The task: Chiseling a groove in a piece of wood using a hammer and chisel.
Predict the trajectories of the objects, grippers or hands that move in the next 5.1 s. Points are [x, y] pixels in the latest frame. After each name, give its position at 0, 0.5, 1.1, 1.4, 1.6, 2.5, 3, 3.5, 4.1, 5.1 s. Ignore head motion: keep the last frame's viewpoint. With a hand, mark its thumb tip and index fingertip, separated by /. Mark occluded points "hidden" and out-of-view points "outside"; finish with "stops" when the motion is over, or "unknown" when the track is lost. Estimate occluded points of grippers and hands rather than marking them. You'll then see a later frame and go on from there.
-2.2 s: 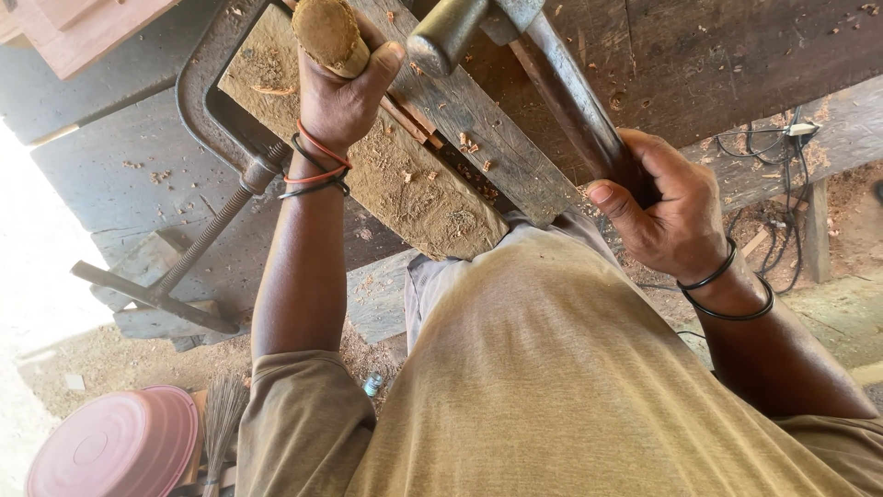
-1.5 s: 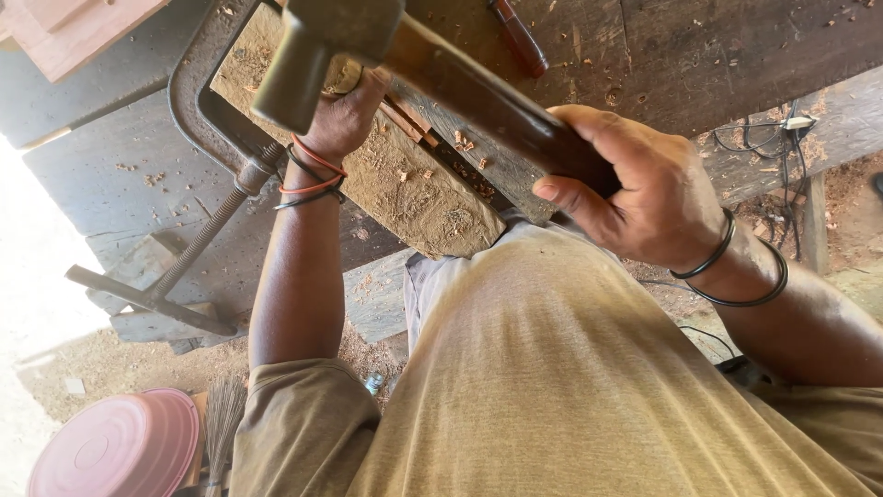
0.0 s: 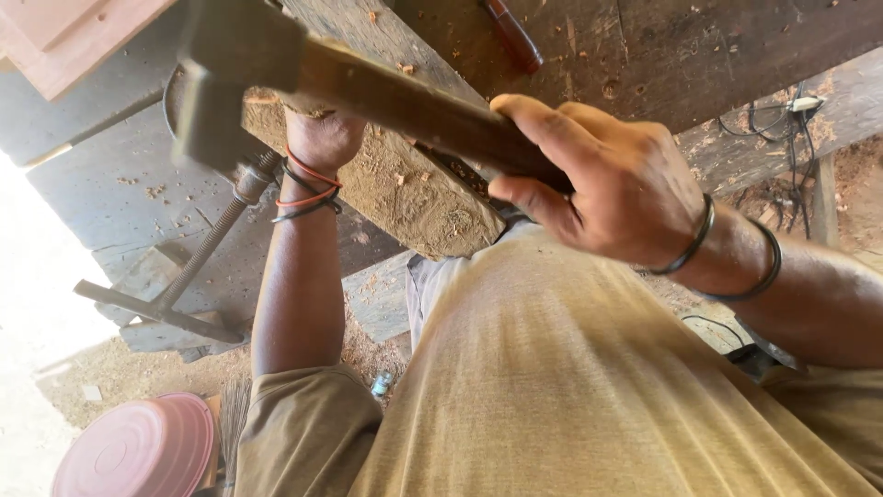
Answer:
claw hammer with dark wooden handle: [373, 92] [374, 109] [455, 25] [479, 8] [464, 6] [373, 56] [445, 68] [493, 14] [489, 25] [482, 29]
chisel with round wooden handle: [315, 108] [310, 122] [383, 29] [348, 55] [342, 54] [335, 111] [389, 82] [353, 62] stops
left hand: [376, 84]/[368, 71] [372, 88]/[365, 85] [424, 32]/[412, 27] [408, 51]/[393, 63] [402, 53]/[387, 63] [401, 96]/[379, 53] [434, 86]/[424, 84] [409, 63]/[397, 73] stops
right hand: [493, 186]/[502, 102] [490, 191]/[498, 103] [531, 140]/[539, 81] [552, 129]/[580, 52] [549, 140]/[574, 64] [524, 195]/[548, 87] [526, 175]/[529, 115] [560, 152]/[574, 84] [555, 158]/[568, 85] [554, 156]/[567, 79]

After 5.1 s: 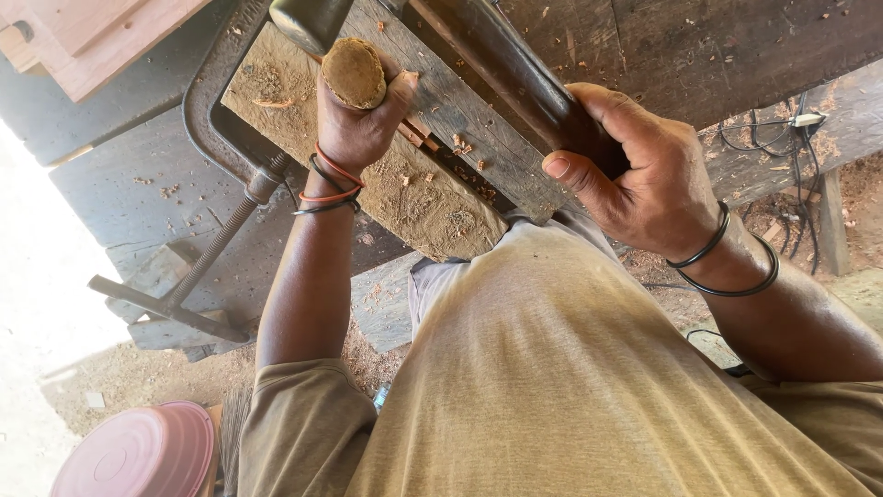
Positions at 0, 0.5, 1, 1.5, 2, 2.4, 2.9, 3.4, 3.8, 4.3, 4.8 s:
claw hammer with dark wooden handle: [476, 44] [475, 45] [449, 63] [421, 117] [419, 120] [391, 117] [399, 124] [406, 127] [468, 63] [471, 47] [466, 50]
chisel with round wooden handle: [355, 77] [340, 72] [340, 93] [345, 122] [340, 127] [338, 137] [355, 113] [373, 88] [389, 66] [358, 89] [351, 92]
left hand: [410, 76]/[397, 85] [393, 69]/[382, 75] [391, 85]/[379, 93] [401, 114]/[392, 92] [405, 112]/[399, 103] [399, 111]/[394, 94] [395, 115]/[398, 95] [402, 121]/[398, 97] [432, 73]/[423, 83] [416, 84]/[402, 91] [406, 86]/[393, 94]
right hand: [544, 162]/[557, 90] [546, 165]/[558, 94] [529, 178]/[544, 105] [514, 201]/[524, 127] [513, 199]/[526, 123] [522, 207]/[539, 128] [516, 212]/[533, 129] [530, 213]/[545, 138] [544, 162]/[554, 102] [551, 168]/[573, 90] [547, 167]/[569, 90]

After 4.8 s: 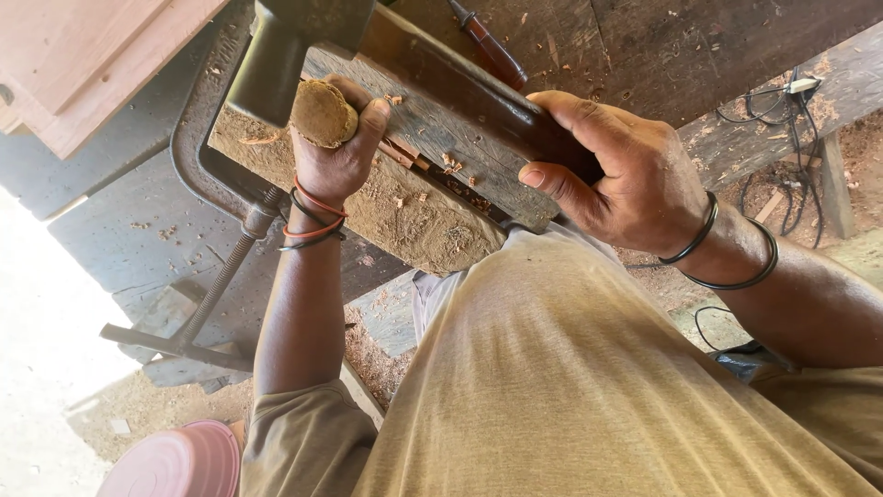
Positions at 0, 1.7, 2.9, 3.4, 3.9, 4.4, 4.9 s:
claw hammer with dark wooden handle: [428, 69] [476, 96] [417, 119] [382, 123] [382, 130] [372, 144] [372, 152]
chisel with round wooden handle: [327, 116] hidden [332, 133] [321, 142] [324, 150] [324, 167] [315, 149]
left hand: [381, 104]/[368, 113] [329, 86]/[355, 70] [381, 117]/[369, 98] [380, 123]/[375, 109] [382, 132]/[370, 116] [386, 132]/[373, 123] [390, 143]/[379, 135]
right hand: [521, 175]/[534, 98] [539, 193]/[557, 169] [533, 189]/[541, 158] [521, 173]/[528, 135] [522, 180]/[526, 136] [516, 176]/[528, 141] [518, 175]/[534, 154]

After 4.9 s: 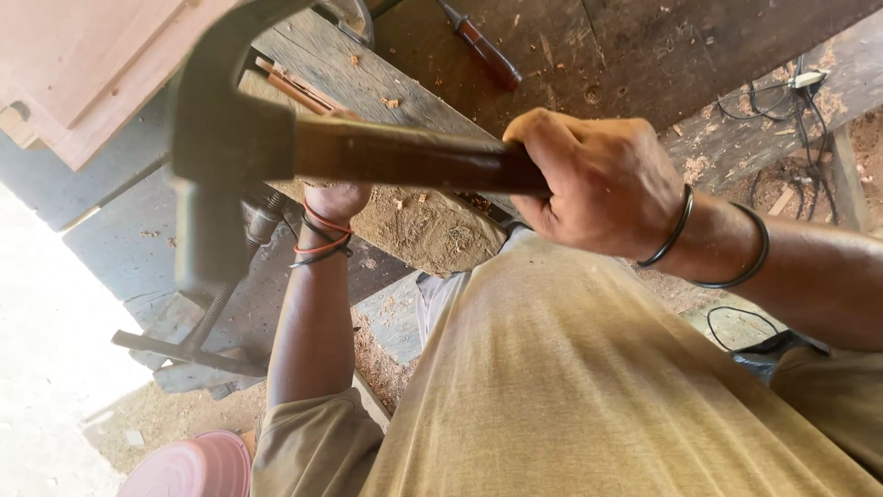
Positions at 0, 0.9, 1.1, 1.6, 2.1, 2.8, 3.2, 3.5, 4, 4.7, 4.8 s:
claw hammer with dark wooden handle: [362, 150] [418, 107] [427, 77] [425, 65] [403, 123] [404, 154] [402, 155] [387, 166] [388, 153] [412, 148] [415, 141]
chisel with round wooden handle: [307, 149] [288, 116] [323, 128] [326, 128] [329, 148] [335, 176] [335, 179] [335, 179] [334, 180] [345, 173] [351, 169]
left hand: [382, 141]/[371, 133] [354, 110]/[340, 82] [370, 113]/[356, 114] [374, 116]/[361, 121] [382, 127]/[377, 113] [397, 143]/[379, 140] [397, 147]/[382, 140] [398, 147]/[379, 148] [393, 146]/[378, 132] [400, 150]/[388, 135] [397, 140]/[389, 130]
right hand: [510, 168]/[525, 146] [541, 154]/[553, 136] [545, 147]/[559, 116] [541, 147]/[555, 114] [532, 167]/[542, 138] [526, 188]/[527, 145] [524, 179]/[534, 148] [518, 177]/[529, 152] [520, 167]/[530, 141] [529, 173]/[534, 146] [531, 171]/[534, 140]

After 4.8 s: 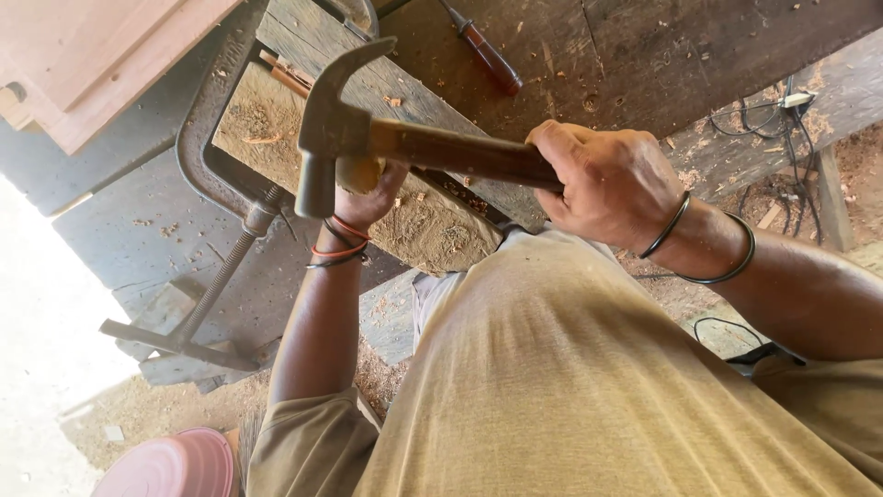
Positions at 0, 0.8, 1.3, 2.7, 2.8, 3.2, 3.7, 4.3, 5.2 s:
claw hammer with dark wooden handle: [425, 148] [441, 94] [435, 98] [409, 163] [416, 159] [421, 166] [422, 146] [429, 109] [419, 149]
chisel with round wooden handle: [359, 173] [346, 137] [343, 138] [346, 177] [346, 178] [351, 185] [293, 141] [343, 133] [351, 169]
left hand: [406, 147]/[398, 137] [389, 126]/[379, 131] [388, 126]/[376, 132] [404, 152]/[387, 147] [403, 155]/[389, 147] [406, 157]/[395, 150] [376, 144]/[367, 128] [384, 124]/[379, 127] [407, 154]/[400, 138]
right hand: [535, 181]/[540, 152] [544, 162]/[558, 135] [544, 166]/[554, 137] [536, 188]/[546, 159] [541, 196]/[548, 162] [534, 193]/[544, 166] [539, 184]/[546, 155] [547, 166]/[559, 140] [530, 176]/[541, 153]

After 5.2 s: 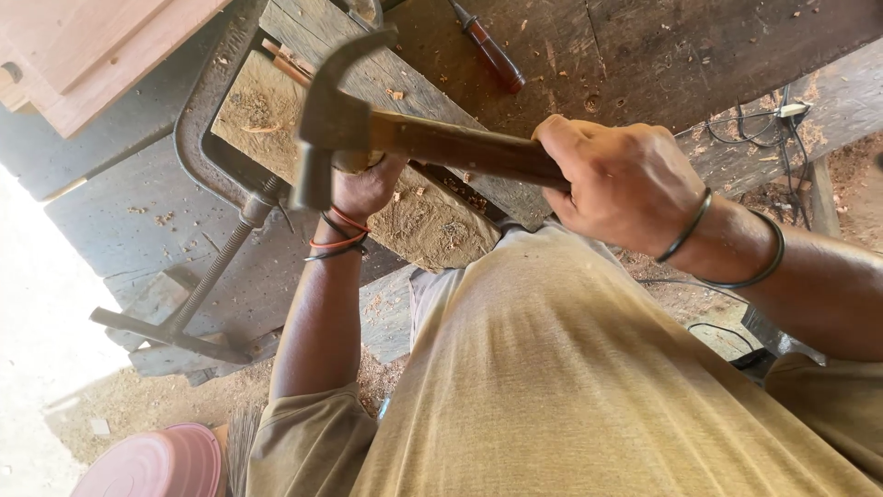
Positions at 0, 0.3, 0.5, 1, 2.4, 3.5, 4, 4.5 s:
claw hammer with dark wooden handle: [428, 141] [418, 138] [422, 148] [465, 63] [441, 134] [428, 157] [456, 68] [435, 93]
chisel with round wooden handle: [355, 160] [352, 166] [354, 171] [346, 127] [369, 150] [357, 178] [352, 114] [343, 130]
left hand: [412, 146]/[406, 130] [408, 145]/[399, 118] [409, 150]/[403, 139] [401, 116]/[390, 122] [419, 140]/[411, 116] [415, 155]/[407, 143] [400, 104]/[391, 109] [400, 121]/[391, 124]
right hand: [540, 172]/[553, 149] [540, 172]/[559, 155] [541, 181]/[553, 160] [555, 154]/[574, 121] [557, 175]/[566, 147] [544, 193]/[556, 167] [554, 161]/[575, 130] [543, 171]/[564, 136]

